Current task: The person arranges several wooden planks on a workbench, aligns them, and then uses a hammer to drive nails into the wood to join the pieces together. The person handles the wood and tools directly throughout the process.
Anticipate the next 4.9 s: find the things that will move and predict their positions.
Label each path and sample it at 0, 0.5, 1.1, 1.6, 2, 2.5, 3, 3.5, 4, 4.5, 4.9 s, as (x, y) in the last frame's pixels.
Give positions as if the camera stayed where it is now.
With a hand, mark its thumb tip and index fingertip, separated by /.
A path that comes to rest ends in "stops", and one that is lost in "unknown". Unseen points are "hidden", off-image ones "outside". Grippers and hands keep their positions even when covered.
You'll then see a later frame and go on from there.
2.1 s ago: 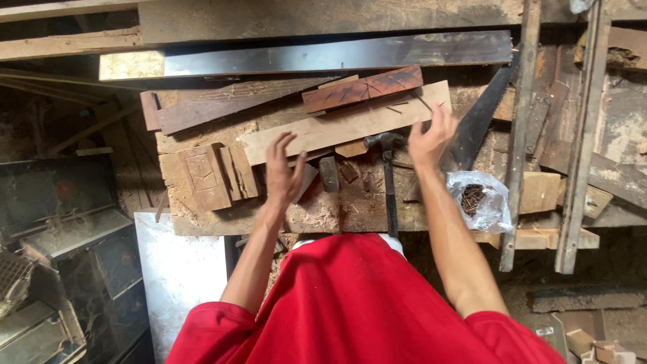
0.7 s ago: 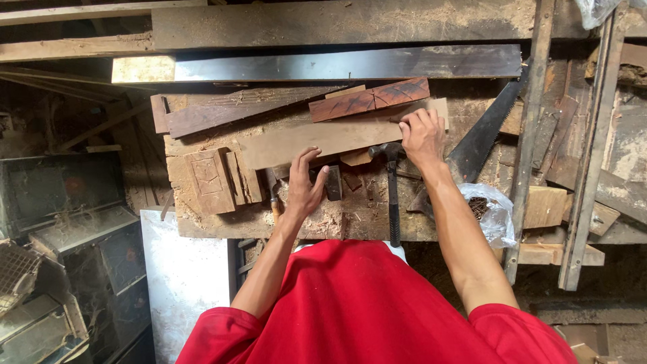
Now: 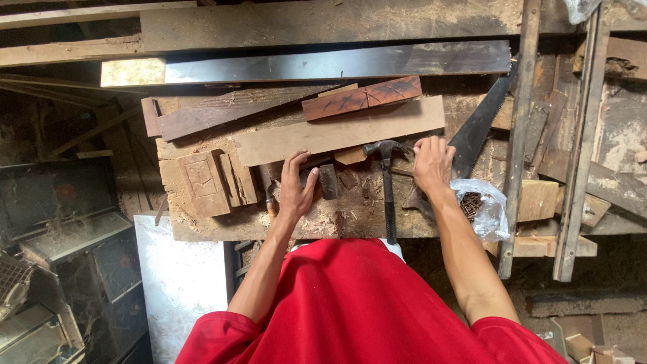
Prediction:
long pale wooden plank: (340, 131) (340, 131) (340, 131) (342, 134) (315, 130) (334, 158) (337, 145) (349, 145) (369, 164) (300, 132) (308, 134)
black claw hammer: (388, 183) (388, 183) (387, 187) (380, 196) (350, 242) stops
small dark wood block: (329, 182) (329, 182) (329, 182) (329, 182) (329, 182) (342, 186) (349, 201) (334, 198) (341, 209) (337, 207) (330, 202)
small dark wood block: (306, 181) (306, 181) (306, 181) (306, 181) (306, 181) (306, 181) (306, 181) (306, 181) (315, 198) (312, 205) (306, 208)
left hand: (316, 169)/(306, 153) (311, 169)/(303, 153) (303, 162)/(292, 141) (294, 178)/(285, 133) (253, 196)/(235, 153) (271, 222)/(258, 182) (286, 222)/(279, 190) (299, 218)/(296, 194) (310, 231)/(309, 203) (273, 214)/(251, 183) (279, 214)/(256, 185)
right hand: (417, 145)/(420, 147) (422, 160)/(425, 151) (381, 178)/(394, 174) (393, 179)/(407, 177) (372, 196)/(379, 178) (331, 201)/(344, 172) (340, 204)/(370, 195) (330, 209)/(352, 193) (344, 212)/(361, 191) (361, 210)/(372, 194) (316, 217)/(347, 190)

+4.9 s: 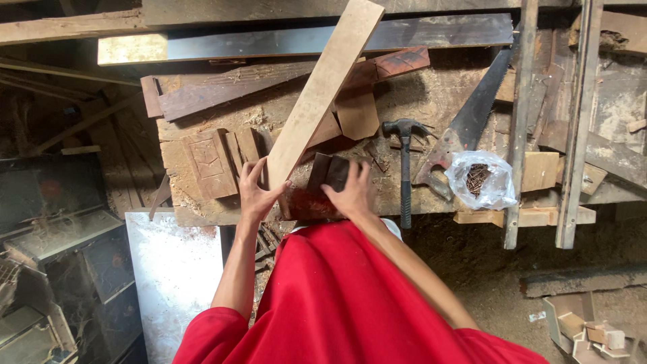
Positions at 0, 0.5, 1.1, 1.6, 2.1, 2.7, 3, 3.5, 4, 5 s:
long pale wooden plank: (321, 96) (343, 112) (338, 160) (328, 159) (323, 162) (324, 163) (319, 163) (314, 165) (292, 182) (308, 156)
small dark wood block: (338, 175) (365, 168) hidden hidden hidden hidden hidden (384, 203) (388, 198) hidden
left hand: (290, 184)/(265, 156) (287, 202)/(275, 168) (263, 193)/(267, 143) (298, 182)/(300, 134) (400, 191)/(412, 157) (387, 191)/(407, 148) (386, 193)/(406, 151) (393, 195)/(396, 162) (389, 180)/(384, 172) (391, 180)/(383, 152)
right hand: (325, 189)/(355, 161) (360, 183)/(374, 153) (401, 176)/(405, 161) (411, 184)/(413, 149) (409, 194)/(414, 148) (413, 190)/(418, 148) (408, 190)/(415, 154) (401, 196)/(409, 156) (408, 183)/(411, 150) (396, 182)/(397, 160)

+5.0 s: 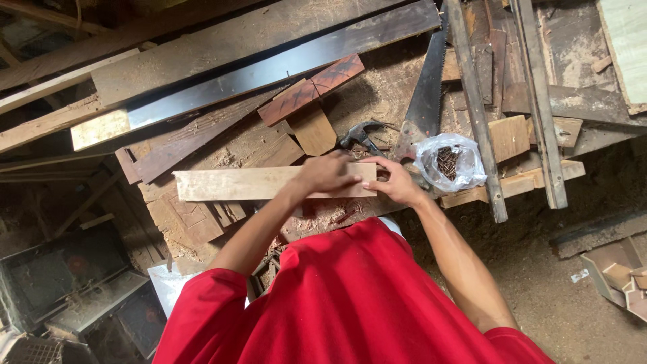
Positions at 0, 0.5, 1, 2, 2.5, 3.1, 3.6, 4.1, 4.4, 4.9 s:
long pale wooden plank: (275, 183) (275, 183) (274, 183) (274, 186) (274, 187) (272, 188) (273, 194) (277, 195) (281, 197) (272, 188)
single nail: hidden hidden hidden hidden (377, 166) (358, 175) stops
left hand: (359, 185)/(349, 158) (352, 178)/(352, 163) (357, 174)/(349, 167) (358, 178)/(349, 167) (358, 177)/(345, 172) (357, 177)/(350, 161) (356, 183)/(360, 170) stops
right hand: (364, 186)/(361, 163) (376, 172)/(372, 160) (390, 177)/(399, 164) (383, 139)/(385, 138) (380, 167)/(378, 163) (362, 177)/(362, 171) (364, 177)/(374, 167) (365, 178)/(375, 169) (366, 178)/(375, 169) (370, 180)/(386, 161)

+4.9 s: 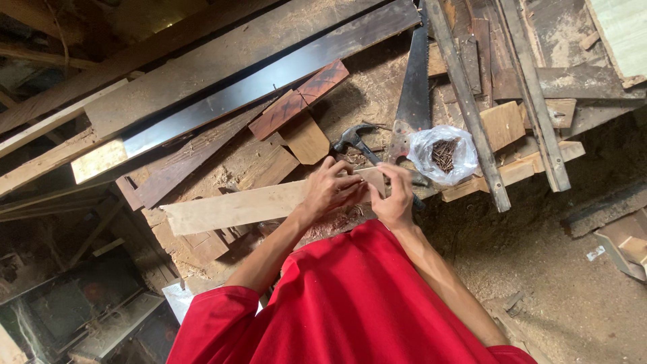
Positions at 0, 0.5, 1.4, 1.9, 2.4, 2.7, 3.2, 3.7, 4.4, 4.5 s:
long pale wooden plank: (274, 202) (278, 198) (279, 202) (280, 198) (278, 190) stops
black claw hammer: (378, 163) (378, 163) (378, 163) (382, 165) (379, 166) (416, 174) (401, 203) (407, 220) (400, 212) (402, 219)
right hand: (371, 185)/(384, 166) (370, 181)/(377, 168) (370, 180)/(375, 170) (392, 183)/(396, 172) (390, 189)/(390, 179) (402, 204)/(413, 195) (407, 223)/(411, 226) (414, 230)/(421, 237) stops

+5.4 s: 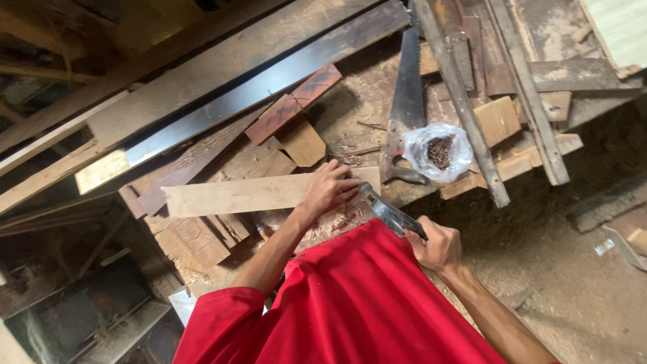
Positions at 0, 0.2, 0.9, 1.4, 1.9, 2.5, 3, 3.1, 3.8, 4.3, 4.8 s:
long pale wooden plank: (272, 193) (271, 194) (273, 196) (281, 214) (284, 211) (285, 205) (278, 196) (267, 193) (265, 175) stops
black claw hammer: (398, 217) (397, 214) (396, 206) (395, 201) (411, 185) (392, 151) (410, 148) (400, 149) (403, 190) stops
left hand: (355, 193)/(358, 183) (355, 191)/(357, 181) (358, 191)/(359, 183) (353, 191)/(357, 184) (347, 183)/(339, 170) (354, 173)/(339, 172) (349, 182)/(337, 173) (349, 186)/(336, 175) (350, 181)/(328, 177) stops
right hand: (405, 229)/(416, 234) (404, 227)/(415, 233) (405, 224)/(415, 230) (401, 217)/(408, 220) (412, 197)/(417, 198) (389, 181)/(406, 178) (403, 170)/(412, 180) (403, 169)/(408, 176) (413, 199)/(429, 195) stops

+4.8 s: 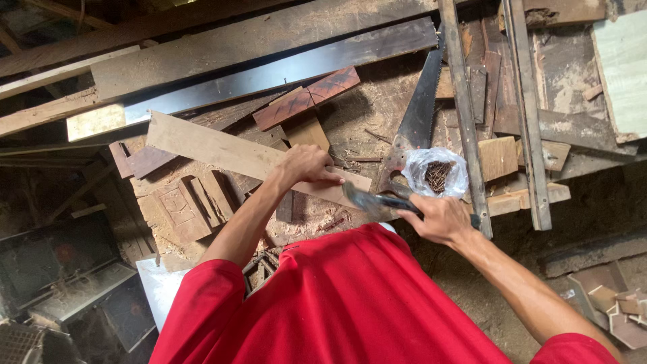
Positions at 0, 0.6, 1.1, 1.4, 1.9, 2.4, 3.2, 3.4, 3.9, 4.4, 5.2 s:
long pale wooden plank: (258, 161) (255, 157) (259, 155) (259, 156) (261, 156) (258, 152) (254, 154) (257, 155) (255, 150) stops
black claw hammer: (394, 203) (392, 203) (395, 205) (393, 210) (394, 205) (394, 213) (391, 201) (394, 201) (389, 185) (381, 170) (390, 176)
right hand: (401, 211)/(418, 212) (399, 215)/(419, 211) (400, 213)/(414, 211) (400, 216)/(415, 214) (400, 217)/(415, 215) (395, 220)/(413, 220) (398, 212)/(413, 211) (400, 211)/(413, 208) (402, 190)/(405, 189) (404, 170)/(393, 166) (414, 171)/(397, 164)

